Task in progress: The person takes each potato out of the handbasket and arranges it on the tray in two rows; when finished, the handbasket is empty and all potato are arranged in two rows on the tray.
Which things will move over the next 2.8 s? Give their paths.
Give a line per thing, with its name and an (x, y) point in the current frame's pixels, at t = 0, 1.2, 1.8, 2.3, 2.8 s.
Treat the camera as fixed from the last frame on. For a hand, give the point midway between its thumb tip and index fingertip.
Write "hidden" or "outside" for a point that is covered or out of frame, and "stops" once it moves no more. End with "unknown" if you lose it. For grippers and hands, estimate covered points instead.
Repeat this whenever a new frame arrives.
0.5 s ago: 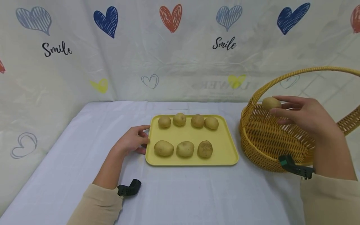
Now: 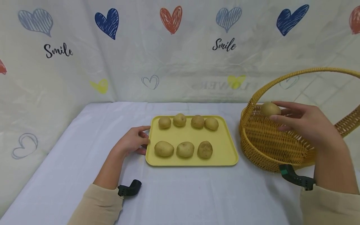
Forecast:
small yellow potato: (271, 110) (245, 124) (226, 138) (221, 145) hidden
right hand: (277, 110) (253, 126) (231, 140) (225, 147) unknown

